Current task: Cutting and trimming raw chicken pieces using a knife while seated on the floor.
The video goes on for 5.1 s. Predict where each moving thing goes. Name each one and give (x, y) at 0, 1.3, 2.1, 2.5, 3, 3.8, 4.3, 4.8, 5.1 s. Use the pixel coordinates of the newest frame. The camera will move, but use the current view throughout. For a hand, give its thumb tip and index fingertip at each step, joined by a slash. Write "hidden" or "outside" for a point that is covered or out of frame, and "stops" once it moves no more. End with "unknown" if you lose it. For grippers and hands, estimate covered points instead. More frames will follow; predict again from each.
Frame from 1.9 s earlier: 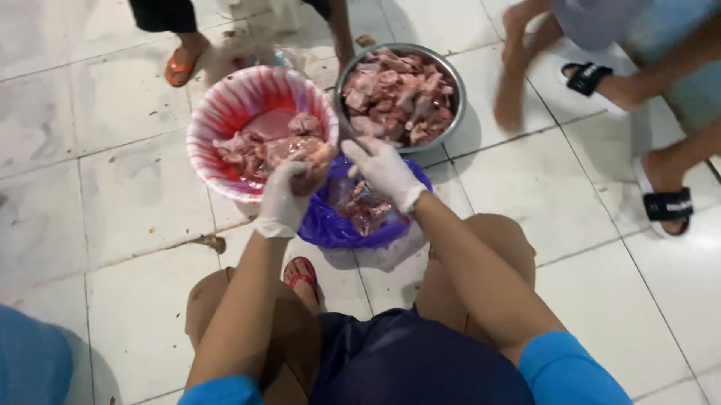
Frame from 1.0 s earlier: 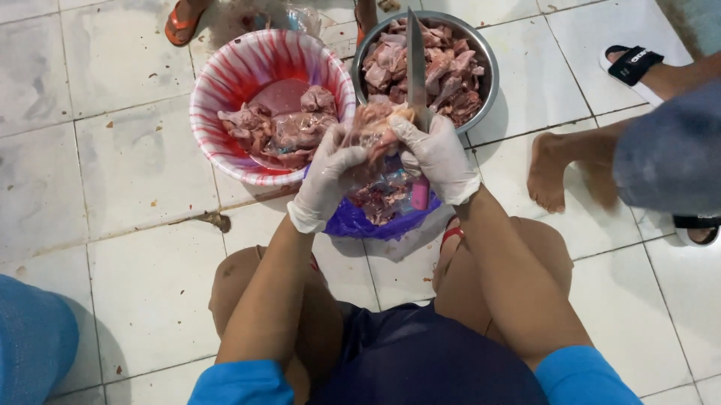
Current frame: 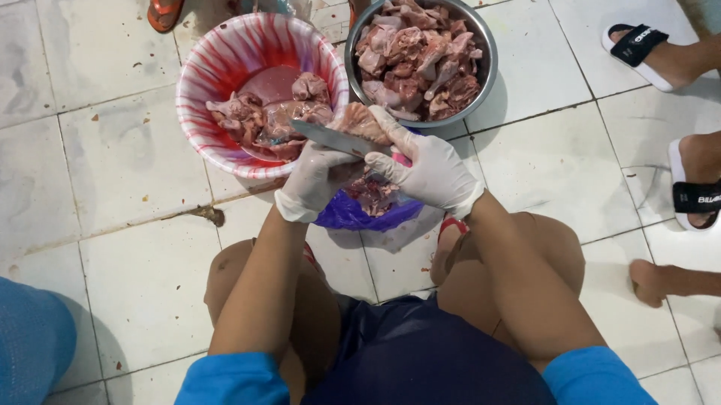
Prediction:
knife with pink handle: (363, 147) (363, 141) (356, 132) (400, 118) (363, 146) (379, 135) (364, 139) (359, 118) (363, 105)
raw chicken piece: (358, 128) (353, 135) (344, 140) (363, 154) (354, 141) (353, 150) (350, 143) stops
left hand: (365, 158)/(360, 145) (363, 147)/(354, 127) (361, 145)/(343, 132) (374, 154)/(352, 142) (365, 137)/(353, 123) (351, 138)/(339, 123) (372, 147)/(361, 128) (376, 141)/(365, 124) (378, 145)/(367, 129)
right hand: (367, 162)/(371, 110) (364, 154)/(366, 117) (355, 145)/(358, 117) (404, 103)/(390, 127) (363, 156)/(376, 113) (382, 131)/(370, 134) (360, 148)/(368, 120) (359, 129)/(369, 119) (357, 119)/(367, 117)

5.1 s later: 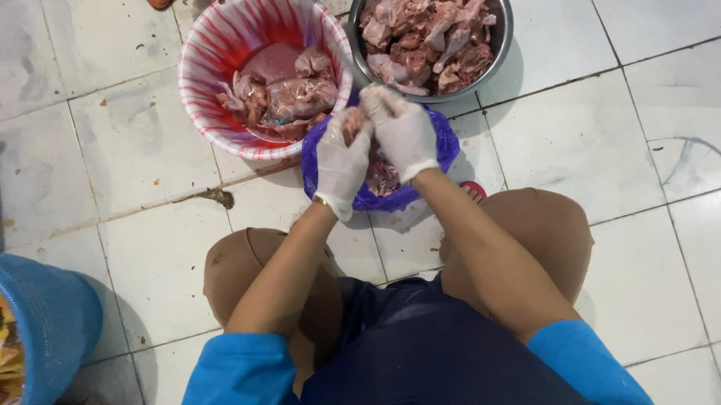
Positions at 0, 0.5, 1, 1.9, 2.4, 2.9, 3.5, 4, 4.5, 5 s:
knife with pink handle: (363, 82) (375, 100) (354, 124) (395, 91) (382, 109) (410, 88) (400, 97) (397, 101) (386, 104) (385, 103)
raw chicken piece: (355, 121) (347, 136) (338, 119) (336, 132) (339, 119) (362, 111) (359, 114) (358, 118) (353, 120) (352, 118)
left hand: (380, 124)/(368, 107) (328, 111)/(335, 112) (346, 118)/(339, 104) (323, 135)/(316, 148) (328, 113)/(330, 113) (352, 124)/(341, 126) (359, 139)/(361, 102) (365, 140)/(365, 115) (358, 150)/(364, 117) (357, 141)/(373, 114)
right hand: (356, 97)/(368, 95) (382, 94)/(391, 151) (348, 135)/(362, 95) (385, 97)/(398, 62) (356, 117)/(360, 133) (382, 98)/(382, 95) (371, 112)/(369, 99) (371, 103)/(361, 77) (364, 108)/(370, 74) (362, 106)/(371, 79)

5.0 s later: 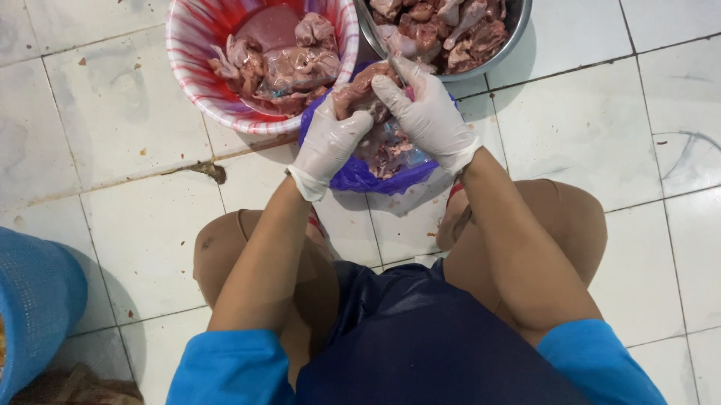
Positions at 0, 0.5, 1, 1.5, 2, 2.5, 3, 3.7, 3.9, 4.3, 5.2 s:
knife with pink handle: (399, 77) (390, 87) (378, 90) (375, 92) (336, 100) (328, 100) (322, 108) (294, 121) (305, 125) (275, 140) (249, 163)
raw chicken piece: (362, 91) (351, 83) (349, 88) (343, 95) (306, 119) (288, 125) (291, 135) (272, 144) (279, 146) (240, 122) (206, 130)
left hand: (366, 117)/(385, 89) (346, 110)/(339, 34) (337, 90)/(330, 55) (331, 99)/(318, 63) (274, 95)/(275, 86) (253, 108)/(257, 97) (266, 123)/(255, 117) (211, 103)/(234, 105) (226, 106)/(262, 102) (186, 104)/(194, 114) (172, 100)/(170, 102)
right hand: (375, 78)/(384, 48) (357, 104)/(369, 57) (366, 109)/(360, 58) (358, 108)/(380, 123) (320, 122)/(321, 123) (302, 122)/(297, 100) (304, 128)/(290, 101) (286, 136)/(279, 97) (288, 142)/(280, 101) (278, 171)/(275, 111) (277, 189)/(258, 157)

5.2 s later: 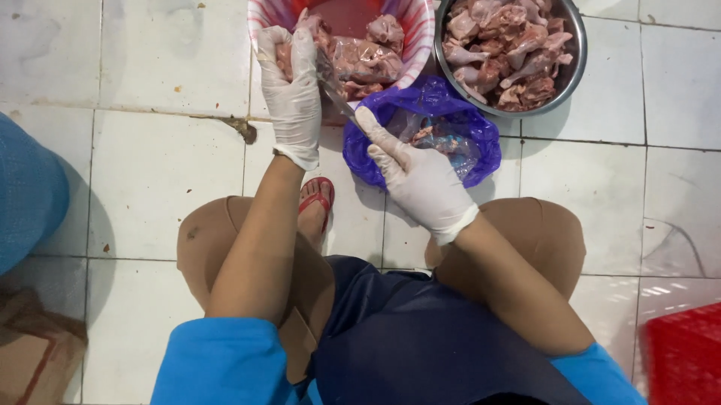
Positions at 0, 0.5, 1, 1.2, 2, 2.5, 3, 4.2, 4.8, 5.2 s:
knife with pink handle: (355, 118) (347, 118) (350, 121) (348, 111) (362, 114) (346, 112) (343, 106) (359, 117) (366, 103) (442, 139)
raw chicken piece: (315, 77) (304, 79) (313, 84) (313, 83) (312, 94) (314, 93) (312, 88) (320, 93) (336, 92) (390, 87)
left hand: (301, 37)/(294, 39) (276, 22)/(275, 51) (301, 19)/(283, 40) (298, 18)/(279, 37) (297, 26)/(277, 68) (289, 25)/(283, 58) (288, 23)/(287, 38) (303, 36)/(310, 26) (313, 38)/(321, 36) (370, 35)/(386, 51)
right hand: (373, 150)/(362, 116) (362, 152)/(346, 120) (368, 145)/(352, 115) (360, 151)/(352, 115) (373, 149)/(364, 115) (355, 146)/(350, 108) (356, 143)/(353, 105) (372, 151)/(366, 113) (372, 137)/(375, 97) (450, 112)/(425, 89)

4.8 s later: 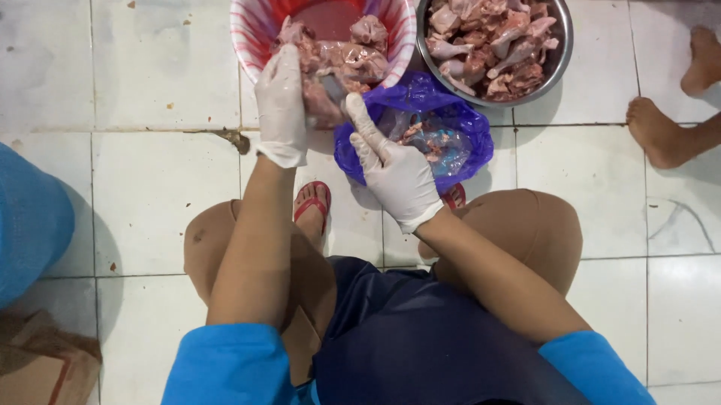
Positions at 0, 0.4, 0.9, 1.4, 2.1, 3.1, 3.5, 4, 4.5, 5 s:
knife with pink handle: (347, 107) (424, 136) (467, 106) (468, 98) (543, 113) (536, 120) (540, 109) (514, 110) (504, 150) (480, 123)
raw chicken piece: (319, 99) (371, 89) (415, 82) (430, 74) (480, 80) (437, 84) (463, 96) (452, 119) (455, 146) (465, 139)
left hand: (291, 48)/(300, 45) (345, 40)/(364, 54) (401, 31)/(400, 41) (401, 50)/(409, 68) (475, 60)/(459, 64) (419, 41)/(420, 55) (454, 62)/(442, 58) (435, 94)/(427, 96) (450, 118)/(444, 126) (485, 126)/(465, 115)
right hand: (356, 140)/(356, 101) (428, 109)/(403, 89) (480, 118)/(465, 104) (485, 129)/(468, 110) (551, 141)/(524, 117) (525, 143)/(529, 110) (537, 135)/(534, 101) (516, 140)/(513, 109) (512, 135)/(491, 112) (487, 135)/(480, 115)

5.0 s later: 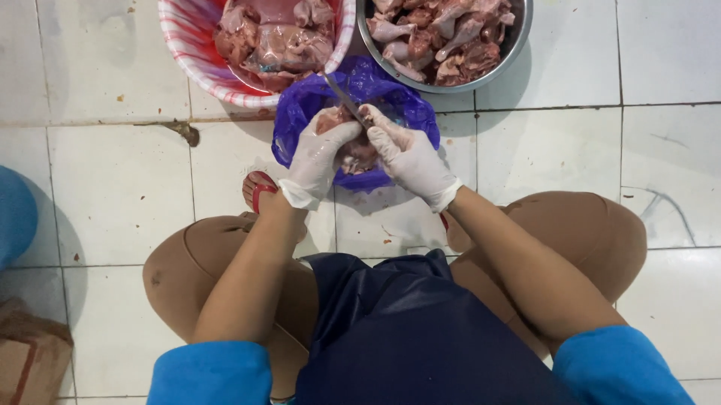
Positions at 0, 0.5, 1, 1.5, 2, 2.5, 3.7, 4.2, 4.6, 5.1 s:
knife with pink handle: (363, 119) (410, 75) (384, 116) (370, 137) (403, 83) (393, 129) (417, 110) (420, 105) (413, 90) (421, 101)
raw chicken piece: (350, 136) (366, 142) (356, 132) (356, 130) (363, 138) (361, 141) (375, 122) (374, 118) (364, 115) (371, 128)
left hand: (370, 122)/(355, 110) (355, 134)/(361, 123) (339, 127)/(343, 105) (342, 126)/(353, 108) (354, 128)/(351, 114) (376, 138)/(367, 113) (362, 127)/(365, 112) (365, 127)/(367, 104) (360, 129)/(353, 115) (373, 140)/(359, 111)
right hand: (369, 133)/(364, 110) (409, 82)/(416, 63) (389, 108)/(376, 103) (375, 149)/(385, 91) (404, 89)/(404, 71) (363, 133)/(359, 125) (394, 110)/(394, 113) (394, 103)/(394, 105) (404, 93)/(383, 107) (393, 106)/(391, 103)

